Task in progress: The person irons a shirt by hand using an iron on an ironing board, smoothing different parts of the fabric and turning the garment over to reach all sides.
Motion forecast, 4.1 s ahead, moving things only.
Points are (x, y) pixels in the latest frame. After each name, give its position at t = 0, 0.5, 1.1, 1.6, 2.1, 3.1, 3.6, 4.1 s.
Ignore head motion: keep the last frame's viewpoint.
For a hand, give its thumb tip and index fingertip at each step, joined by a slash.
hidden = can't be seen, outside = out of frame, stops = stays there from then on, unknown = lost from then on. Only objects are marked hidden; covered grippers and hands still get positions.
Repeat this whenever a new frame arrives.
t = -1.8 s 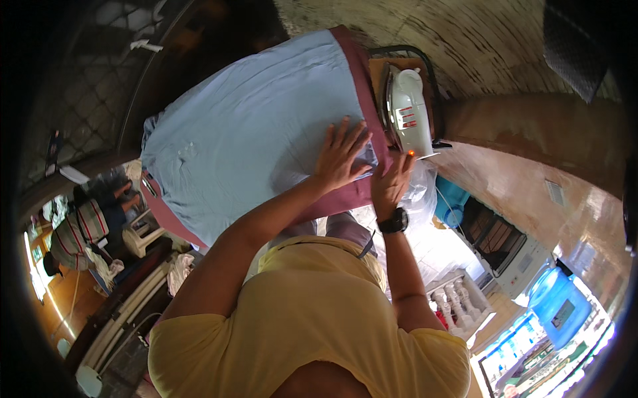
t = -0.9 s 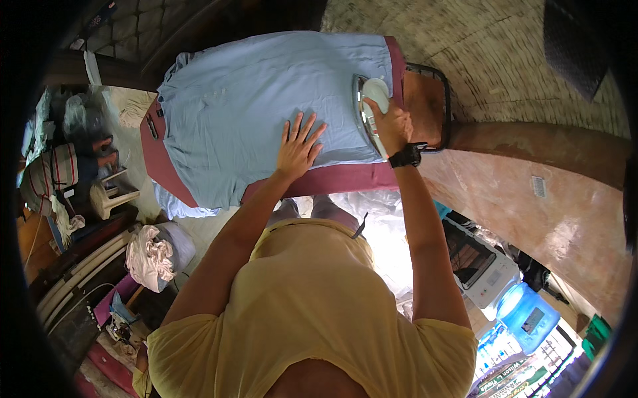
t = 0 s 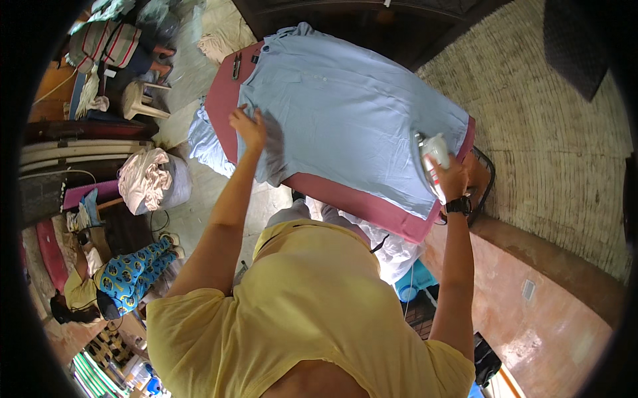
white electric iron: (433, 164) (406, 146) (345, 125) (296, 111) (292, 101) (270, 93) (249, 100) (268, 108)
light blue shirt: (344, 119) (342, 119) (340, 109) (342, 107) (337, 102) (328, 99) (324, 108) (322, 105)
left hand: (259, 112)/(247, 107) (241, 105)/(231, 109) (278, 86)/(273, 79) (277, 86)/(272, 77) (249, 86)/(242, 80) (244, 89)/(236, 90) (247, 123)/(243, 130) (246, 129)/(222, 131)
right hand: (427, 155)/(444, 160) (402, 144)/(420, 140) (336, 131)/(355, 118) (287, 118)/(306, 105) (279, 104)/(302, 97) (258, 98)/(281, 87) (238, 99)/(257, 85) (260, 114)/(276, 99)

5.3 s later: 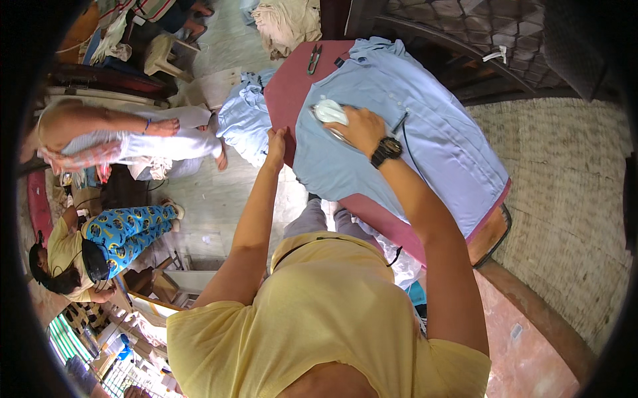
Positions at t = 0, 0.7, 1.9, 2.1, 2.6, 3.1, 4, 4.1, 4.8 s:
white electric iron: (336, 121) (311, 116) (391, 183) (370, 160) (415, 175) (401, 175) (375, 192) (377, 193) (352, 132)
light blue shirt: (399, 127) (399, 127) (399, 127) (399, 127) (399, 127) (396, 138) (398, 140) (398, 141) (398, 131)
left hand: (282, 130)/(279, 127) (284, 130)/(281, 126) (306, 124)/(297, 125) (311, 128)/(302, 123) (351, 152)/(348, 147) (323, 204)/(318, 198) (338, 198)/(330, 194) (338, 197)/(330, 193) (344, 199)/(337, 194)
right hand: (325, 126)/(344, 113) (306, 122)/(324, 108) (383, 189)/(399, 175) (364, 166)/(384, 157) (409, 172)/(425, 173) (393, 177)/(411, 169) (367, 184)/(377, 182) (368, 187)/(377, 185) (339, 125)/(360, 124)

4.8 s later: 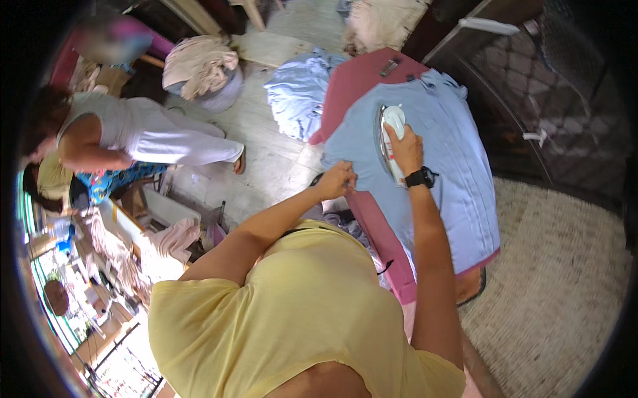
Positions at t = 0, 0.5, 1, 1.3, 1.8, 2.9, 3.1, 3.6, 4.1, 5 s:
white electric iron: (393, 137) (387, 126) (399, 196) (412, 159) (414, 200) (385, 111) (384, 134) (406, 195) (393, 162) (424, 253)
light blue shirt: (427, 159) (425, 162) (420, 158) (420, 171) stops
left hand: (353, 194)/(350, 187) (356, 193)/(351, 185) (356, 195)/(352, 186) (367, 150)/(363, 133) (365, 123)/(368, 113) (333, 113)/(328, 108) (346, 110)/(338, 106) (343, 101)/(336, 105) (349, 101)/(336, 104) (372, 207)/(380, 207)
right hand: (386, 126)/(401, 135) (378, 115)/(394, 125) (400, 182)/(408, 185) (407, 154)/(422, 156) (403, 203)/(417, 196) (373, 112)/(393, 111) (378, 136)/(396, 133) (394, 196)/(411, 192) (381, 160)/(395, 160) (413, 261)/(426, 254)

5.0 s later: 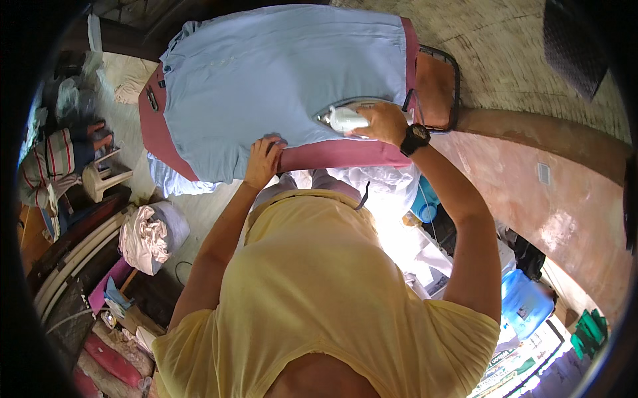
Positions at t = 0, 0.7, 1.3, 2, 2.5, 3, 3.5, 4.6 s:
white electric iron: (352, 117) (330, 135) (321, 130) (337, 103) (398, 131) (396, 117) (383, 125) (406, 91)
left hand: (280, 152)/(281, 145) (276, 155)/(271, 149) (276, 155)/(272, 150) (276, 143)/(274, 135) (330, 134)/(343, 117) stops
right hand: (353, 136)/(357, 115) (327, 152)/(329, 133) (319, 145)/(322, 123) (329, 115)/(342, 98) (397, 121)/(410, 126) (395, 111)/(412, 113) (382, 124)/(398, 120) (405, 79)/(419, 88)

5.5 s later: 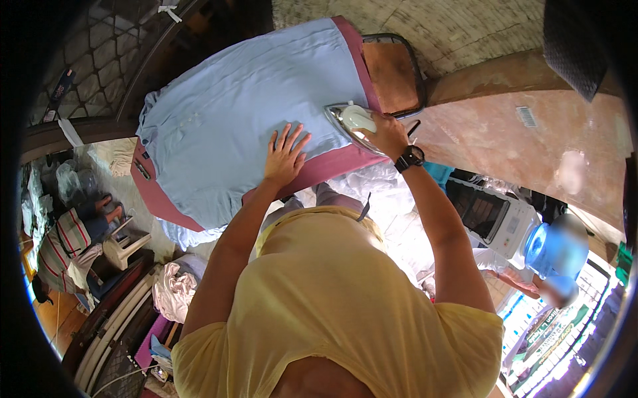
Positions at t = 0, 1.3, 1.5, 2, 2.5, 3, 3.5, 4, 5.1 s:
white electric iron: (357, 125) (391, 70) (389, 68) (395, 81) stops
light blue shirt: (251, 114) (255, 113) (256, 113) (254, 116) (262, 141) (273, 158) (256, 138) stops
left hand: (303, 155)/(309, 135) (191, 201)/(182, 204) (187, 201)/(181, 203) (184, 196)/(184, 201) (199, 247)/(200, 247) (219, 262)/(218, 264) (175, 195)/(170, 200) (197, 108)/(196, 98) (174, 103)/(165, 92)
right hand: (356, 125)/(371, 115) (381, 51)/(402, 49) (386, 61)/(408, 58) (368, 113)/(376, 114) (407, 159)/(414, 159) (393, 209)/(397, 205) (366, 123)/(376, 117) (323, 49)/(330, 40) (328, 49)/(331, 43)

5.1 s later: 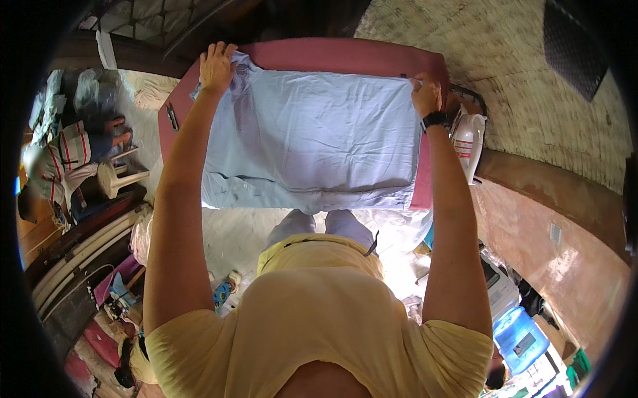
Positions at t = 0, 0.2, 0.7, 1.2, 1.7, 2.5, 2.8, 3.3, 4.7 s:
white electric iron: (467, 144) (467, 144) (467, 144) (467, 144) (467, 144) (467, 144) (467, 144) (462, 143) (405, 122)
left hand: (235, 62)/(231, 46) (216, 88)/(196, 79) (199, 86)/(177, 81) (204, 73)/(189, 65) (261, 61)/(256, 49) (412, 81)/(409, 73) (410, 80)/(412, 71) (416, 112)/(418, 95) (348, 87)/(351, 72)
right hand: (414, 81)/(419, 76) (410, 101)/(423, 98) (408, 84)/(420, 84) (421, 78)/(431, 76) (409, 188)/(420, 186) (402, 176)/(411, 167) (400, 158)/(409, 147) (463, 127)/(471, 132) (398, 119)/(416, 111)

